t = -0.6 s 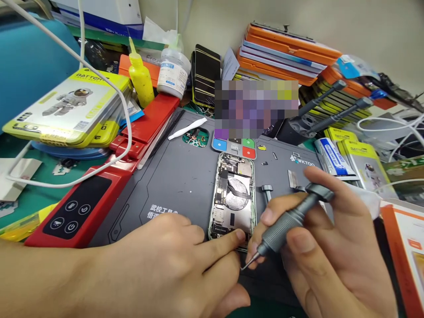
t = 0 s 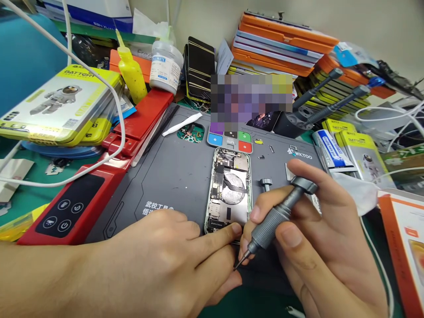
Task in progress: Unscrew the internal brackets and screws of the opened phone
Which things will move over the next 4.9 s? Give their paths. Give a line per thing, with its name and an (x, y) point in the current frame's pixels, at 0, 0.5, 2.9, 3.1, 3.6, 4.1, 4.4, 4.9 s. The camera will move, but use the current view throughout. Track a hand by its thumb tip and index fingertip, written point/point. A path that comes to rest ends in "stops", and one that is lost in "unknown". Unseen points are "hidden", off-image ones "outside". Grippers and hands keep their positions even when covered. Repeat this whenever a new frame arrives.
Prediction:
grey precision screwdriver: (274, 221) (270, 221) (262, 229) (266, 225) (282, 254) (286, 276) hidden hidden
left hand: (243, 272)/(240, 250) (244, 273)/(239, 250) (239, 279)/(228, 252) (235, 277)/(232, 251) (216, 246)/(223, 231) (188, 189)/(189, 187) (186, 187)/(184, 186) (185, 185)/(184, 189)
right hand: (278, 218)/(288, 165) (277, 221)/(286, 166) (287, 241)/(255, 215) (280, 227)/(282, 196) (280, 233)/(278, 211) (290, 242)/(272, 223) (279, 243)/(273, 214) (271, 233)/(272, 200)

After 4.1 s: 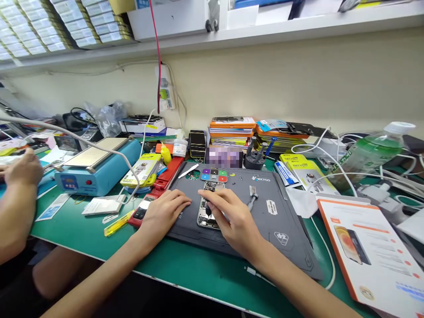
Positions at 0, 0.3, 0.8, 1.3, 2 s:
right hand: (214, 204)/(199, 191) (211, 205)/(199, 189) (211, 204)/(201, 187) (211, 215)/(190, 199) (214, 213)/(197, 197)

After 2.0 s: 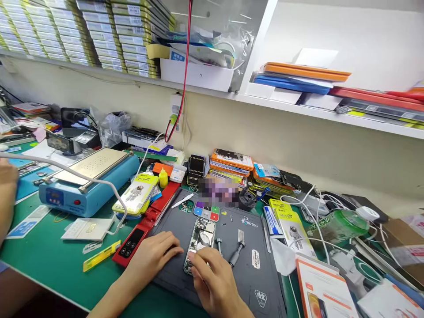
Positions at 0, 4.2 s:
left hand: (181, 244)/(178, 250) outside

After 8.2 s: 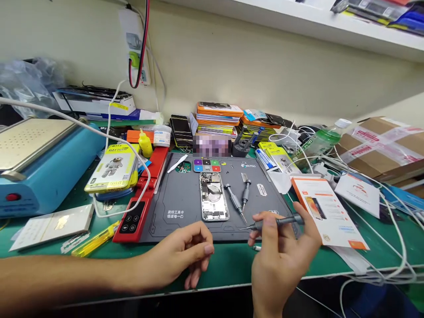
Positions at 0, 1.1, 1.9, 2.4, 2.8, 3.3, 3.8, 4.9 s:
grey precision screwdriver: (275, 223) (243, 226) (242, 225) (239, 226) (254, 224) (232, 201) stops
left hand: (219, 241)/(208, 251) (213, 231)/(218, 236) (214, 233)/(219, 235) (212, 236)/(217, 239) (214, 253)/(221, 246) (216, 267)/(215, 275) (214, 269)/(210, 276) (213, 275)/(208, 277)
right hand: (266, 212)/(291, 201) (246, 221)/(260, 208) (245, 220)/(257, 207) (244, 219)/(254, 206) (259, 217)/(262, 205) (224, 205)/(239, 186) (227, 208)/(241, 187) (226, 206)/(237, 183)

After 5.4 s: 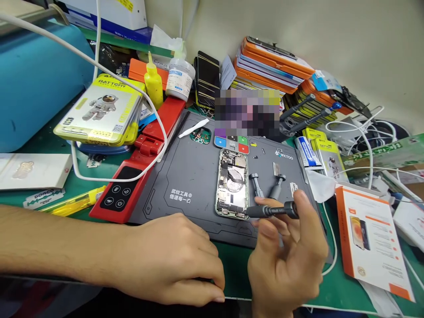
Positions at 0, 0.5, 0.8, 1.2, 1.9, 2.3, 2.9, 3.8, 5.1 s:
grey precision screwdriver: (270, 211) (272, 214) (268, 210) (266, 214) (268, 216) (272, 210) (274, 208) (279, 214) (278, 217)
opened phone with exposed internals: (233, 184) (233, 184) (233, 184) (233, 184) (233, 184) (233, 184) (233, 184) (234, 185) (235, 194)
left hand: (223, 300)/(215, 294) (223, 302)/(215, 295) (222, 304)/(214, 297) (221, 303)/(212, 295) (220, 265)/(240, 253) (213, 248)/(243, 231) (219, 255)/(241, 232) (209, 250)/(245, 234) (206, 262)/(232, 248)
right hand: (255, 213)/(303, 199) (276, 225)/(305, 202) (265, 221)/(301, 200) (260, 218)/(295, 207) (256, 219)/(298, 211) (254, 219)/(296, 193) (252, 216)/(295, 190) (260, 223)/(304, 193) (269, 221)/(302, 195)

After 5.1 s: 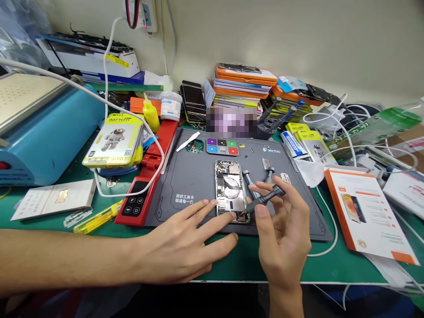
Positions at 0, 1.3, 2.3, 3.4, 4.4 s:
grey precision screwdriver: (261, 200) (259, 202) (250, 223) (269, 227) (297, 218)
left hand: (213, 251)/(233, 235) (215, 258)/(226, 238) (223, 251)/(231, 235) (241, 221)/(238, 211) (234, 216)/(229, 216)
right hand: (256, 205)/(274, 178) (251, 210)/(268, 184) (245, 221)/(245, 207) (261, 233)/(283, 212) (277, 219)/(330, 203)

